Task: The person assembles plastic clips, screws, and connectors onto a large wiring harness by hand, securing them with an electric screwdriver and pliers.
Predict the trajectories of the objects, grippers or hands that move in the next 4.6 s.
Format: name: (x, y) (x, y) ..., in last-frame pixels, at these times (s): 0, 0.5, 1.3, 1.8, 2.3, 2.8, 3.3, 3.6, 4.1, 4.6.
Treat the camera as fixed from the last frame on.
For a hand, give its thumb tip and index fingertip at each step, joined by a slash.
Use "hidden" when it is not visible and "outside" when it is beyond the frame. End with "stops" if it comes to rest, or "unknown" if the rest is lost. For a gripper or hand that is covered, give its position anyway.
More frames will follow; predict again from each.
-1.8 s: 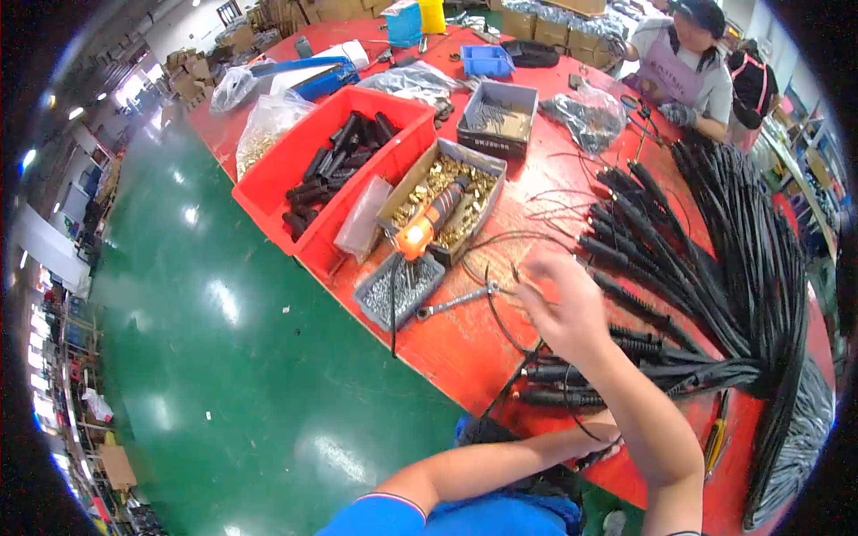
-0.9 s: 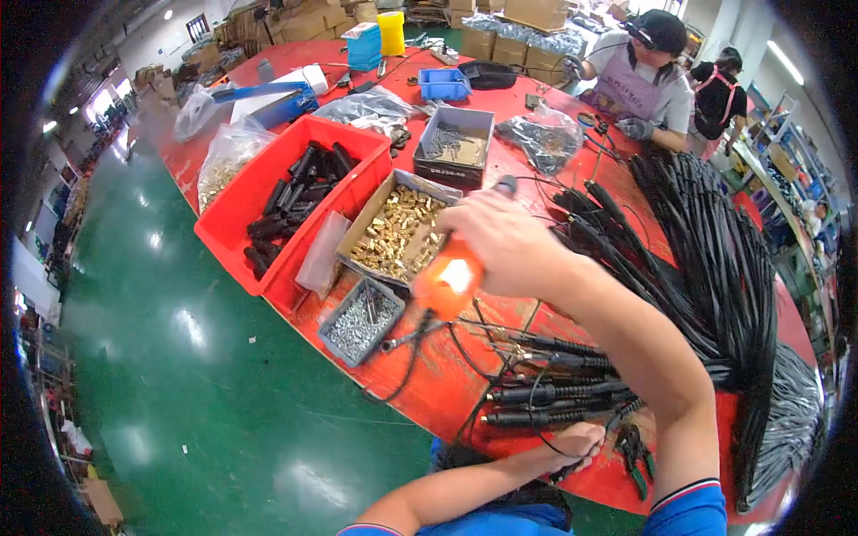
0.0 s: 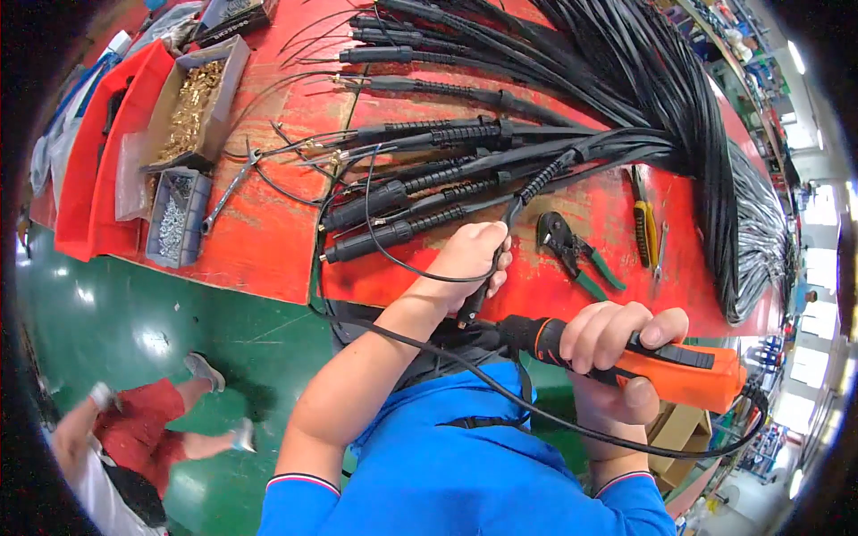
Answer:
orange and black electric screwdriver: (627, 359) (617, 347) (601, 350) (593, 348) (600, 359) (654, 341) (234, 36) (161, 146) (179, 129) (179, 129)
black cable with plastic connector housing: (492, 263) (491, 263) (491, 266) (492, 268) (491, 267) (490, 261) (474, 279) (461, 287) (456, 285) (458, 266)
right hand: (646, 397)/(658, 335) (631, 384)/(647, 328) (605, 390)/(632, 337) (584, 373)/(610, 330) (599, 394)/(615, 335) (687, 495)/(779, 364) (235, 77)/(215, 32) (188, 150)/(152, 146) (220, 157)/(184, 144) (621, 213)/(617, 201)

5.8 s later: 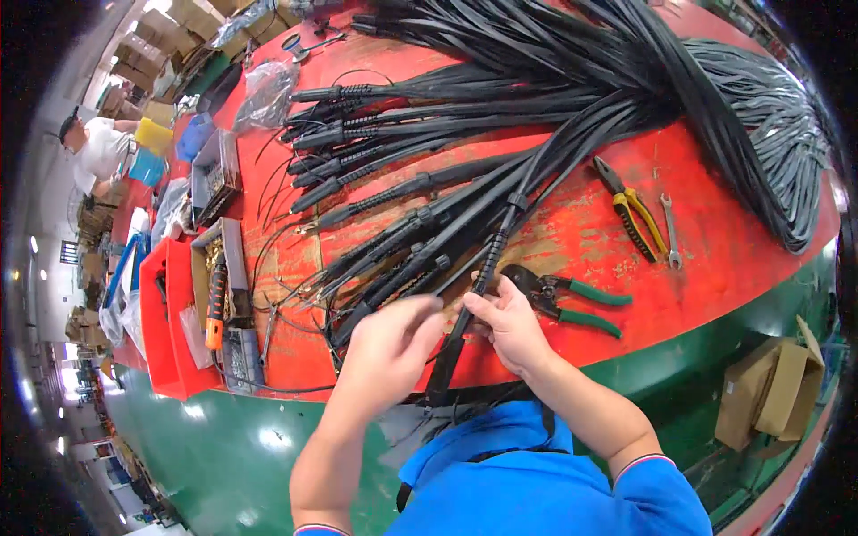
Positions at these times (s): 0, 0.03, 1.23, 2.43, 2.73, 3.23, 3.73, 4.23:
black cable with plastic connector housing: (453, 346) (453, 344) (453, 340) (470, 353) (459, 365) (470, 360) (470, 353) (460, 355)
left hand: (448, 332)/(445, 313) (455, 307)/(451, 289) (476, 301)/(485, 323) (485, 330)/(494, 337) (470, 389)/(482, 365) (478, 386)/(472, 356) (477, 381)/(468, 348) (473, 380)/(463, 356)
right hand: (474, 293)/(474, 277) (474, 292)/(476, 275) (512, 211)/(503, 228) (528, 217)/(514, 228) (523, 227)/(507, 234) (480, 341)/(475, 346) (473, 344)/(467, 353) (556, 183)/(539, 191)

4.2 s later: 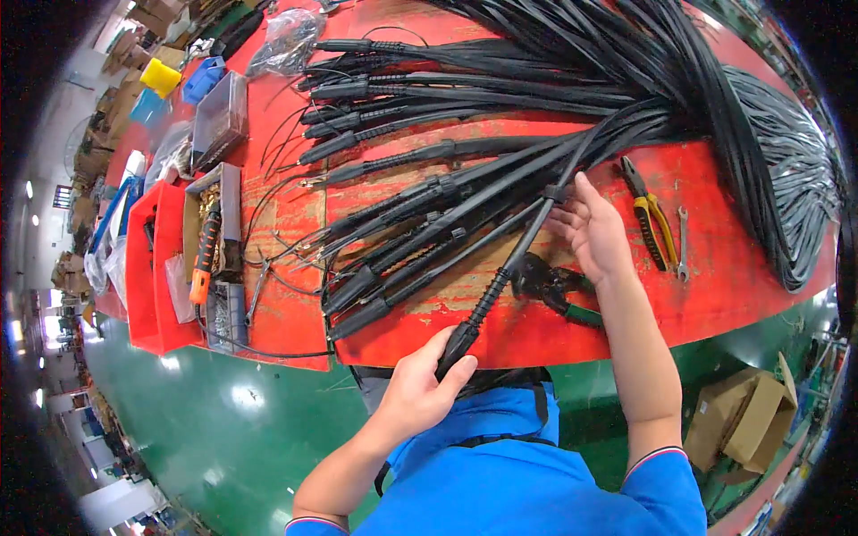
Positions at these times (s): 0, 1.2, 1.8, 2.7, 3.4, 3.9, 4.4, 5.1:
left hand: (476, 362)/(467, 336) (470, 355)/(464, 331) (477, 359)/(473, 335) (470, 352)/(464, 331) (475, 351)/(477, 335) (472, 345)/(473, 335) stops
right hand: (585, 175)/(564, 180) (494, 287)/(482, 290) (482, 319)/(467, 312) (472, 313)/(460, 309) (488, 305)/(455, 309) (486, 297)/(456, 306) (478, 302)/(453, 307) (480, 303)/(457, 298)

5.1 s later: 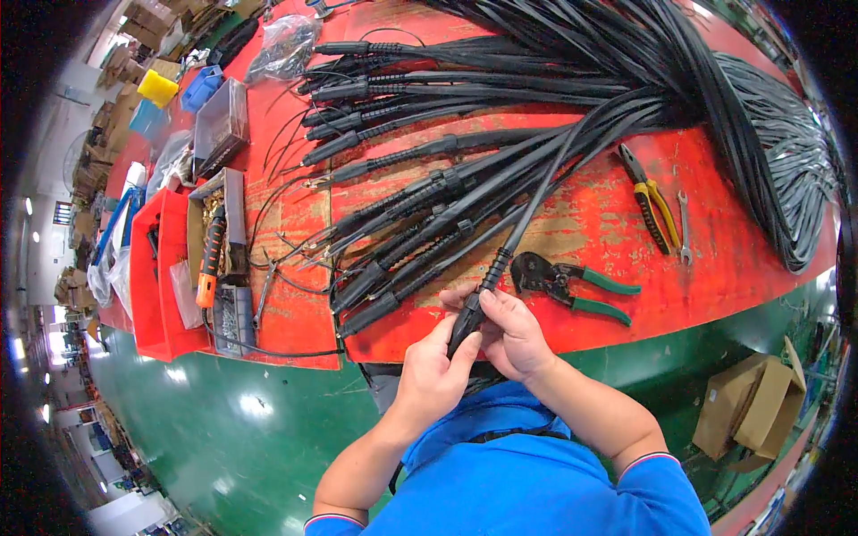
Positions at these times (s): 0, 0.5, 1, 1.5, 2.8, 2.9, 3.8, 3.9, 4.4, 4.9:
black cable with plastic connector housing: (469, 318) (471, 321) (468, 317) (459, 311) (373, 318) stops
black cable with ribbed sleeve and bare metal terminal: hidden hidden hidden hidden (391, 214) (391, 214) (413, 281) (437, 278) (450, 281) (449, 287)
left hand: (480, 336)/(477, 323) (476, 337)/(466, 312) (481, 333)/(476, 317) (473, 329)/(471, 324) (269, 153)/(253, 142) (310, 177)/(298, 166) (399, 318)/(394, 305) (419, 346)/(409, 314) (396, 369)/(419, 365) (408, 368)/(429, 360)
right hand: (489, 292)/(465, 289) (477, 299)/(462, 299) (483, 301)/(457, 296) (471, 295)/(449, 298) (456, 333)/(454, 321) (459, 333)/(457, 324) (476, 262)/(450, 271) (468, 253)/(446, 266) (461, 277)/(453, 261) (444, 297)/(449, 291)

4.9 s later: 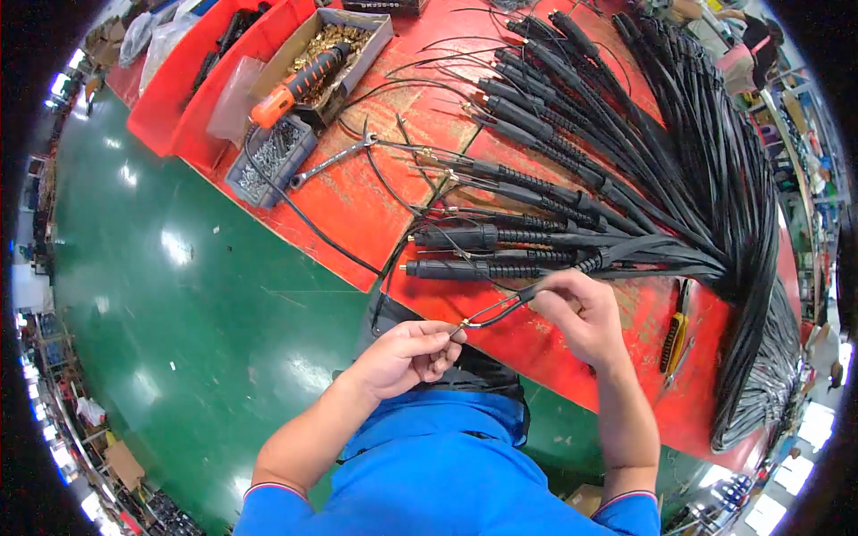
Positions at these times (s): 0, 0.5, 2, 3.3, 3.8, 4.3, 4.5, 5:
green-handled crimping pliers: (604, 349) (604, 349) (604, 349) (600, 342) (593, 346) (588, 360) (525, 372) (479, 367)
left hand: (447, 334)/(465, 338) (451, 343)/(469, 342) (461, 349)/(477, 350) (449, 332)/(458, 336) (430, 324)/(437, 331) (449, 336)/(459, 347) (449, 340)/(455, 346) (450, 346)/(452, 348)
right hand: (542, 298)/(541, 294) (487, 326)/(475, 318) (483, 335)/(486, 330) (604, 356)/(626, 333) (594, 380)/(620, 338) (587, 392)/(594, 363) (538, 413)/(533, 377) (496, 406)/(492, 362)

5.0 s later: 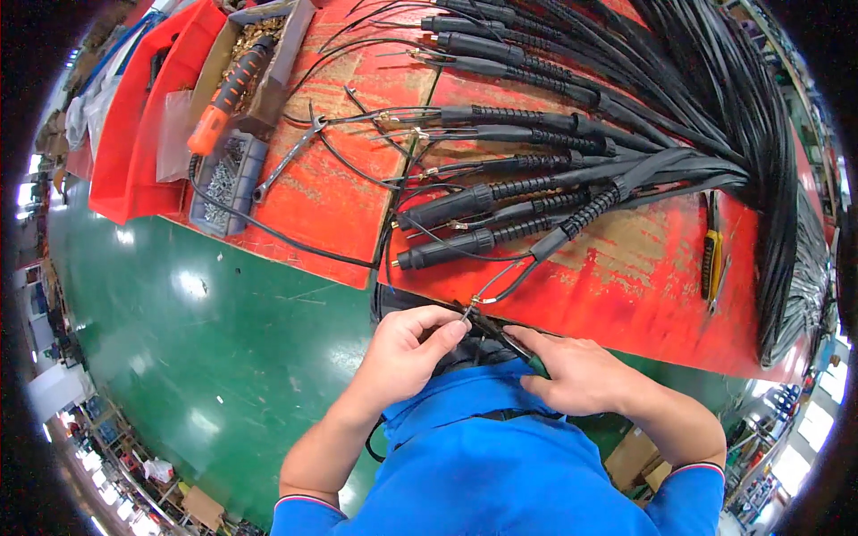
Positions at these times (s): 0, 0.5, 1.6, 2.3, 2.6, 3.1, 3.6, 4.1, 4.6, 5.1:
black cable with ribbed sleeve and bare metal terminal: (556, 240) (553, 242) (551, 241) (552, 240) (551, 239) (553, 244) (546, 225) (546, 225) (546, 225) (536, 225)
green-handled crimping pliers: (507, 339) (502, 334) (500, 332) (501, 330) (503, 336) (499, 325) (527, 340) (650, 284) (657, 285) (657, 285)
left hand: (467, 328)/(472, 327) (462, 326)/(460, 323) (464, 325)/(461, 321) (467, 322)/(462, 321) (469, 321)/(465, 318) (467, 313)/(461, 312) (446, 339)/(446, 330) (423, 333)/(428, 329) (232, 20)/(262, 21) (196, 77)/(201, 79)
right hand: (534, 380)/(521, 329) (531, 379)/(519, 322) (534, 378)/(520, 316) (536, 378)/(522, 316) (525, 373)/(522, 320) (519, 359)/(515, 328) (555, 377)/(548, 334) (643, 313)/(671, 257) (550, 290)/(551, 274) (519, 256)/(502, 239)

